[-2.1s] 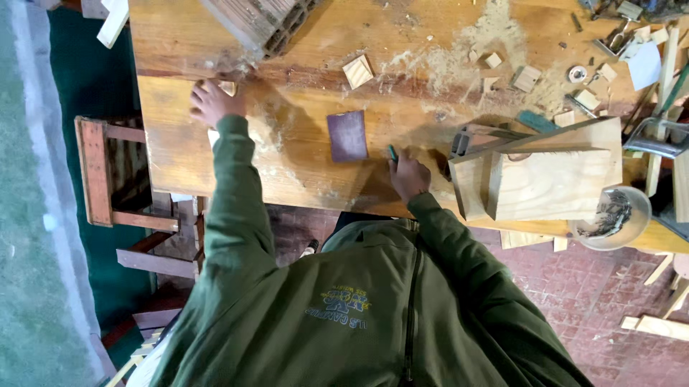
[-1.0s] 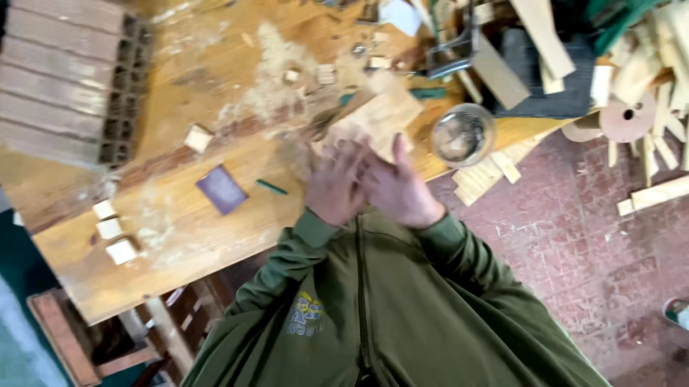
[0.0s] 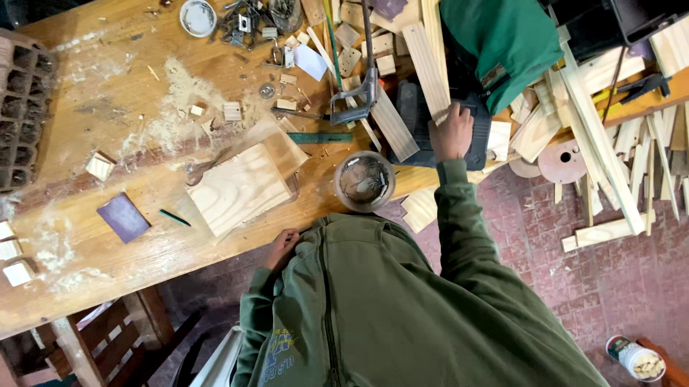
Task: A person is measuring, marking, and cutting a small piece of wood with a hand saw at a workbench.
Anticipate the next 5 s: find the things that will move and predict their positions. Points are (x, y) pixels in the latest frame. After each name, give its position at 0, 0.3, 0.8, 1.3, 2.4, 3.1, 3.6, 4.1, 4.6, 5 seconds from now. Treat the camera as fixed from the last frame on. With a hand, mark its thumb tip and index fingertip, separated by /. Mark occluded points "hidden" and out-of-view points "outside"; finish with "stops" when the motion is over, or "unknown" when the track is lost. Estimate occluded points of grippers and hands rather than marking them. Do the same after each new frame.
long pale wooden slat: (434, 43) (431, 60) (441, 75) (289, 177) (204, 210) (187, 215) (186, 215) (180, 218) (176, 219) (170, 222)
translucent green ruler: (317, 138) (317, 138) (317, 138) (317, 138) (317, 138) (317, 138) (317, 138) (317, 138) (315, 112) (300, 166)
short wooden slat with drilled hole: (426, 71) (414, 81) (407, 82) stops
left hand: (300, 232)/(300, 229) (298, 231)/(297, 228) (307, 229)/(305, 224) (240, 230)/(202, 232) (234, 240)/(204, 187) (221, 242)/(215, 235) (224, 217)/(215, 205) (208, 214)/(203, 207) (233, 198)/(227, 188) (232, 204)/(224, 195)
right hand: (433, 123)/(450, 112) (432, 117)/(446, 113) (456, 134)/(457, 139) (357, 169)/(382, 175) (292, 166)/(293, 155) (285, 164)/(288, 161) (320, 149)/(318, 140) (326, 145)/(321, 139) (344, 145)/(346, 150) (311, 146)/(338, 154)

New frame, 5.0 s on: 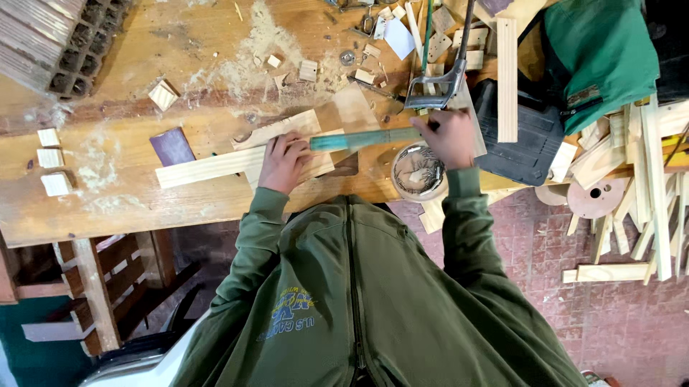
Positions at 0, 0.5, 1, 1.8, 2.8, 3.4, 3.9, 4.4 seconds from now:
long pale wooden slat: (251, 158) (248, 159) (248, 159) (248, 158) (253, 160) (235, 158) (240, 157) (244, 156)
translucent green ruler: (371, 138) (379, 132) (392, 129) (389, 130) (393, 135) (361, 133) (361, 132) (373, 128)
left hand: (313, 157)/(307, 145) (309, 156)/(320, 149) (313, 158)/(325, 149) (313, 154)/(326, 147) (328, 157)/(327, 154) (318, 156)/(312, 156) (315, 161)/(318, 151) (314, 155)/(314, 154)
right hand: (410, 120)/(435, 135) (355, 144)/(362, 121) (357, 146)/(355, 132) (351, 150)/(346, 135) (369, 167)/(374, 166) (264, 224)/(268, 217) (255, 217)/(263, 217) (275, 200)/(280, 206)

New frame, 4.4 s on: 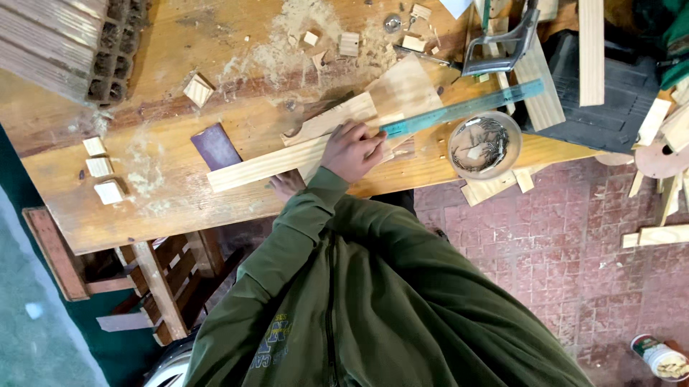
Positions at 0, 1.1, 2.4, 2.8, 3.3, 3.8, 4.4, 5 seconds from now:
green pencil: hidden (399, 104) (398, 100) (441, 110) (402, 145) (399, 150) (420, 134) (406, 90)
translucent green ruler: (461, 110) (465, 111) (460, 112) (462, 117) (407, 163) (400, 169) stops
left hand: (383, 144)/(381, 142) (386, 145)/(380, 148) (385, 141)/(378, 146) (385, 137)/(380, 140) (383, 129)/(380, 120) stops
right hand: (329, 191)/(334, 195) (389, 114)/(399, 107) (386, 108)/(392, 105) (434, 121)/(440, 116) (396, 144)/(406, 142) (395, 146)/(401, 152) (415, 144)/(416, 136) (402, 86)/(407, 85)

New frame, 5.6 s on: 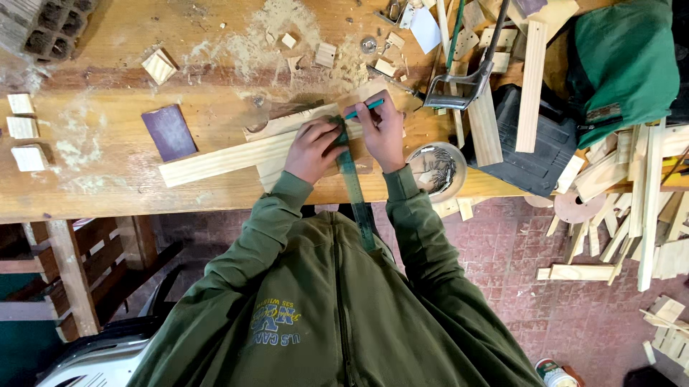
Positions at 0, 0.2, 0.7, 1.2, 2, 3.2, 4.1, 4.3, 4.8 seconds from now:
green pencil: (365, 109) (364, 108) (365, 109) (363, 114) (361, 130) hidden hidden hidden hidden
translucent green ruler: (354, 184) (354, 184) (356, 184) (353, 184) (353, 185) (411, 113) (401, 116) stops
hacksaw with gray handle: (479, 59) (479, 59) (479, 59) (479, 59) (479, 59) (479, 59) (515, 42) (554, 21) outside
right hand: (358, 103)/(363, 107) (358, 103)/(364, 108) (356, 104)/(362, 109) (356, 109)/(362, 116) (356, 125)/(360, 132) (403, 128)/(408, 129) (471, 90)/(475, 97) (502, 74)/(520, 83) (502, 10)/(499, 25)

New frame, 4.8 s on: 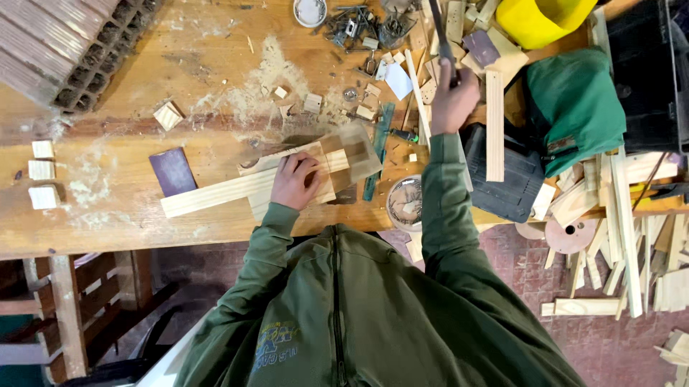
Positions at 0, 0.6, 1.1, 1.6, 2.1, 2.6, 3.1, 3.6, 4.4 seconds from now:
long pale wooden slat: (255, 184) (253, 185) (251, 185) (254, 182) (253, 184) (262, 183) (257, 161) (262, 161) (266, 177)
hacksaw with gray handle: (442, 38) (462, 32) (484, 70) (354, 149) (371, 136) (444, 137) (444, 143) (438, 138) (417, 142)
thin tan plywood board: (350, 154) (350, 154) (350, 154) (350, 154) (350, 154) (354, 160) (354, 175) (355, 186) (360, 189)
left hand: (317, 172)/(316, 165) (316, 172)/(315, 165) (311, 169)/(311, 164) (318, 162)/(313, 159) (324, 161)/(311, 147) (369, 134)/(340, 135) (370, 153)/(352, 140) (375, 167)/(363, 147) (311, 220)/(317, 159)
right hand: (445, 60)/(446, 72) (474, 69)/(482, 65) (490, 121)/(472, 149) (370, 198)/(364, 223) (387, 192)/(378, 214) (453, 192)/(441, 214) (452, 196)/(446, 219) (450, 195)/(445, 219) (432, 200)/(429, 224)

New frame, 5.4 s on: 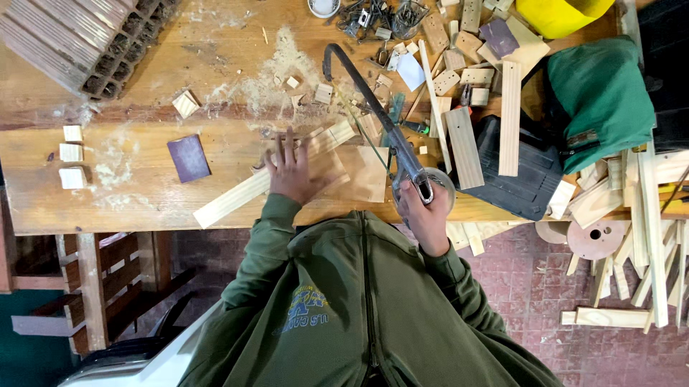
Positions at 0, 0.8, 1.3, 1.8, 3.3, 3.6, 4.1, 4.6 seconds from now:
long pale wooden slat: (276, 174) (272, 169) (272, 169) (272, 169) (275, 175) (274, 177) (268, 177) (259, 163)
hacksaw with gray handle: (382, 118) (442, 112) (435, 112) (418, 117) (378, 110) (369, 113) (347, 117) (340, 119)
left hand: (336, 180)/(306, 137) (383, 186)/(389, 157) (332, 186)/(331, 180) (285, 202)/(271, 203) (333, 179)/(317, 128) (332, 182)/(319, 134) (315, 161)/(309, 147) (314, 164)/(313, 146)
right hand: (404, 177)/(410, 202) (449, 177)/(445, 200) (453, 179)/(453, 202) (447, 180)/(448, 201) (400, 179)/(403, 205) (393, 178)/(395, 201) (372, 181)/(383, 202) (361, 179)/(370, 202)

